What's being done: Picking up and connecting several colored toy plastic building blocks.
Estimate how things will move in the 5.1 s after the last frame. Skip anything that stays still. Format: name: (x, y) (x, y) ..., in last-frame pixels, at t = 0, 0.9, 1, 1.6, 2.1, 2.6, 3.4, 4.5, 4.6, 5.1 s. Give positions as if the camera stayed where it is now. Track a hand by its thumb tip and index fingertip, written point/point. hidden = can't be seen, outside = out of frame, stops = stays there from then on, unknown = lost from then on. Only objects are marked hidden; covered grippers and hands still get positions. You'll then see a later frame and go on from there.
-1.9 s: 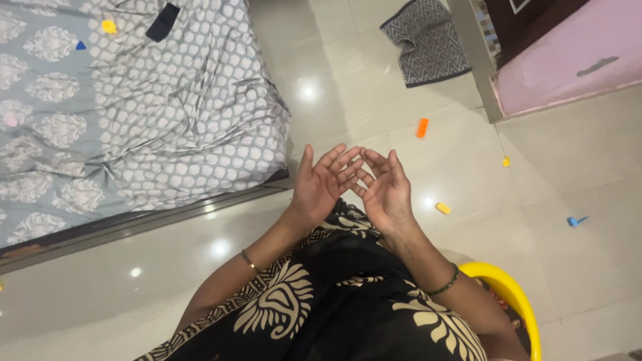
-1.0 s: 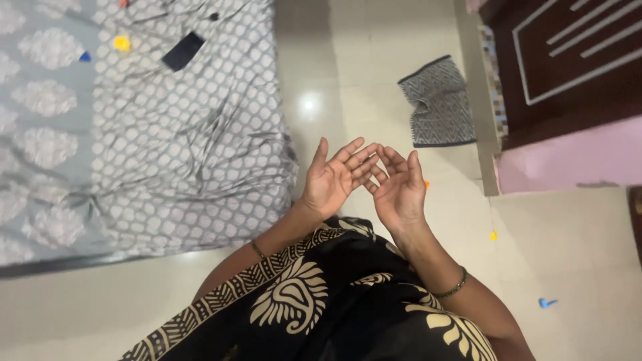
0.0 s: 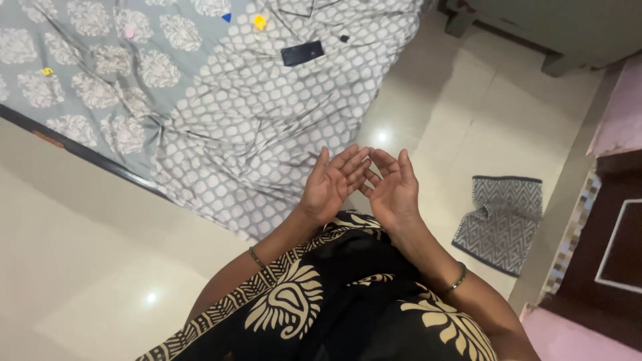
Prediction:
yellow square four-stud block: (260, 22) (260, 22) (260, 22) (260, 22) (260, 22) (260, 22) (260, 22) (263, 35) (267, 36) (300, 59)
smartphone with blue back: (302, 53) (302, 53) (302, 53) (302, 53) (302, 53) (302, 53) (305, 72) stops
left hand: (321, 149)/(361, 146) (410, 105)/(433, 103) (409, 95)/(433, 93) (361, 38)/(370, 44) (316, 27)/(318, 43) (290, 30)/(293, 41) (286, 36)/(288, 53) (261, 32)/(265, 45) (266, 35)/(271, 44) (303, 56)/(311, 60)
right hand: (408, 154)/(378, 155) (484, 97)/(452, 105) (482, 87)/(452, 96) (376, 36)/(372, 39) (321, 44)/(319, 49) (295, 41)/(294, 45) (296, 58)/(302, 60) (269, 38)/(263, 31) (274, 38)/(266, 32) (305, 54)/(297, 50)

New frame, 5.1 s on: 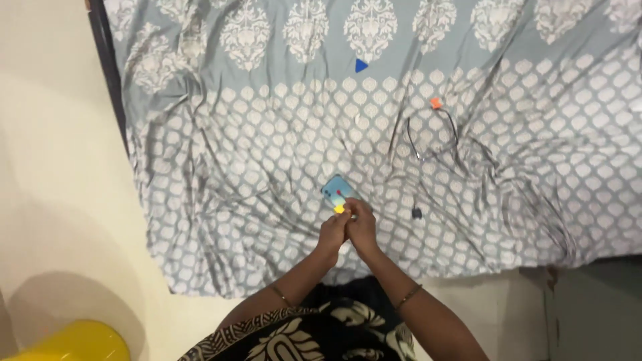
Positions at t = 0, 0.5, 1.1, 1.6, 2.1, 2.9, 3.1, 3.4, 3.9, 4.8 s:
yellow square four-stud block: (339, 209) (297, 273) outside outside outside outside outside outside outside outside
left hand: (345, 211)/(351, 214) (288, 264)/(307, 270) (264, 360)/(276, 345) outside outside outside outside outside outside outside
right hand: (347, 213)/(348, 198) (292, 287)/(296, 274) outside outside outside outside outside outside outside outside

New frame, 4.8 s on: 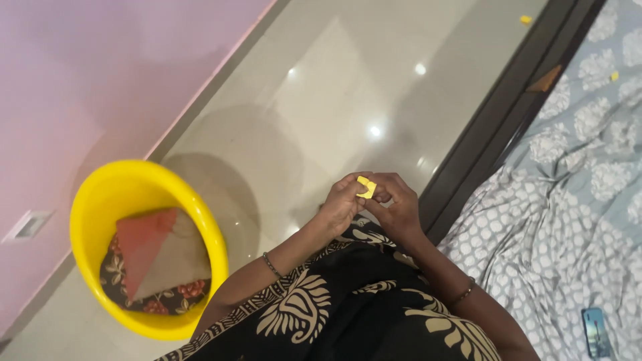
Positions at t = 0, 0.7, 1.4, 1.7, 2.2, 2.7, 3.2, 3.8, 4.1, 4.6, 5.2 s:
yellow square four-stud block: (366, 188) (457, 68) outside outside outside outside outside outside outside outside outside
left hand: (364, 185)/(372, 176) (453, 70)/(460, 67) outside outside outside outside outside outside outside outside outside
right hand: (362, 199)/(366, 179) (458, 72)/(466, 50) outside outside outside outside outside outside outside outside outside

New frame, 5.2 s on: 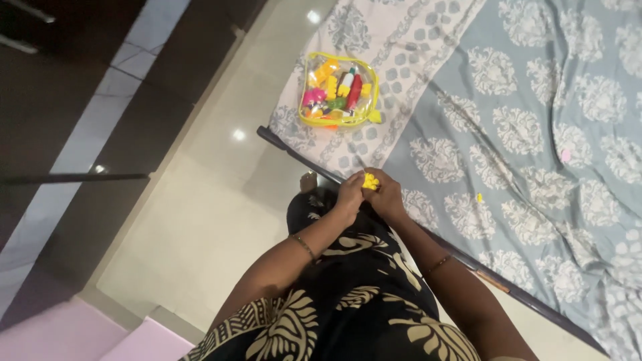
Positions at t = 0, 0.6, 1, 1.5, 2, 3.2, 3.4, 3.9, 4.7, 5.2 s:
yellow square four-stud block: (370, 182) (366, 145) (363, 125) (348, 102) hidden hidden hidden hidden hidden hidden
left hand: (363, 175)/(369, 171) (364, 155)/(369, 157) (360, 125)/(361, 120) (348, 104)/(348, 104) (350, 103)/(351, 103) (425, 272)/(424, 265) (427, 307)/(423, 301) (377, 312)/(374, 296) (295, 275)/(299, 275) (314, 229)/(311, 223)
right hand: (363, 190)/(367, 171) (362, 151)/(361, 144) (359, 125)/(364, 118) (343, 104)/(349, 98) (347, 107)/(346, 103) (407, 259)/(413, 251) (409, 292)/(415, 283) (365, 305)/(369, 294) (290, 275)/(290, 266) (311, 230)/(311, 225)

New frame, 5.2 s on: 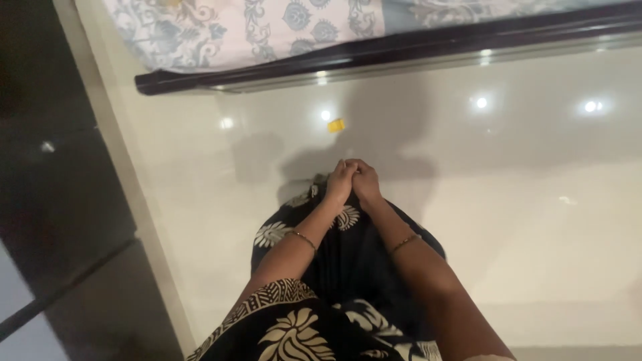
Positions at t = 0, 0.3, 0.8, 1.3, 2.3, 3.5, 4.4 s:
small yellow rectangular block: (336, 125) (336, 125) (334, 118) (334, 134) outside outside outside
left hand: (354, 163)/(344, 158) (344, 132)/(334, 131) (344, 122)/(338, 118) (343, 140)/(339, 140) (309, 288)/(311, 259) outside/(343, 6) outside
right hand: (350, 168)/(345, 162) (341, 137)/(342, 131) (335, 127)/(342, 118) (339, 144)/(343, 135) (319, 279)/(314, 249) (388, 28)/outside outside

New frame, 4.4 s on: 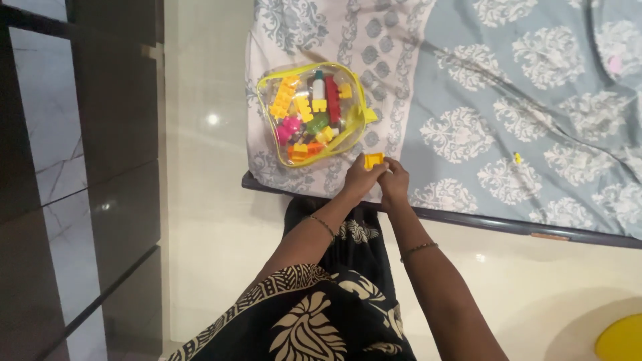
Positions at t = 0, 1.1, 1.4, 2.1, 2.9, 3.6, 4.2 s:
left hand: (386, 164)/(374, 160) (372, 206)/(379, 198) (383, 211)/(373, 185) outside outside outside outside
right hand: (378, 166)/(382, 158) (371, 208)/(362, 199) (370, 249)/(356, 227) outside outside outside outside

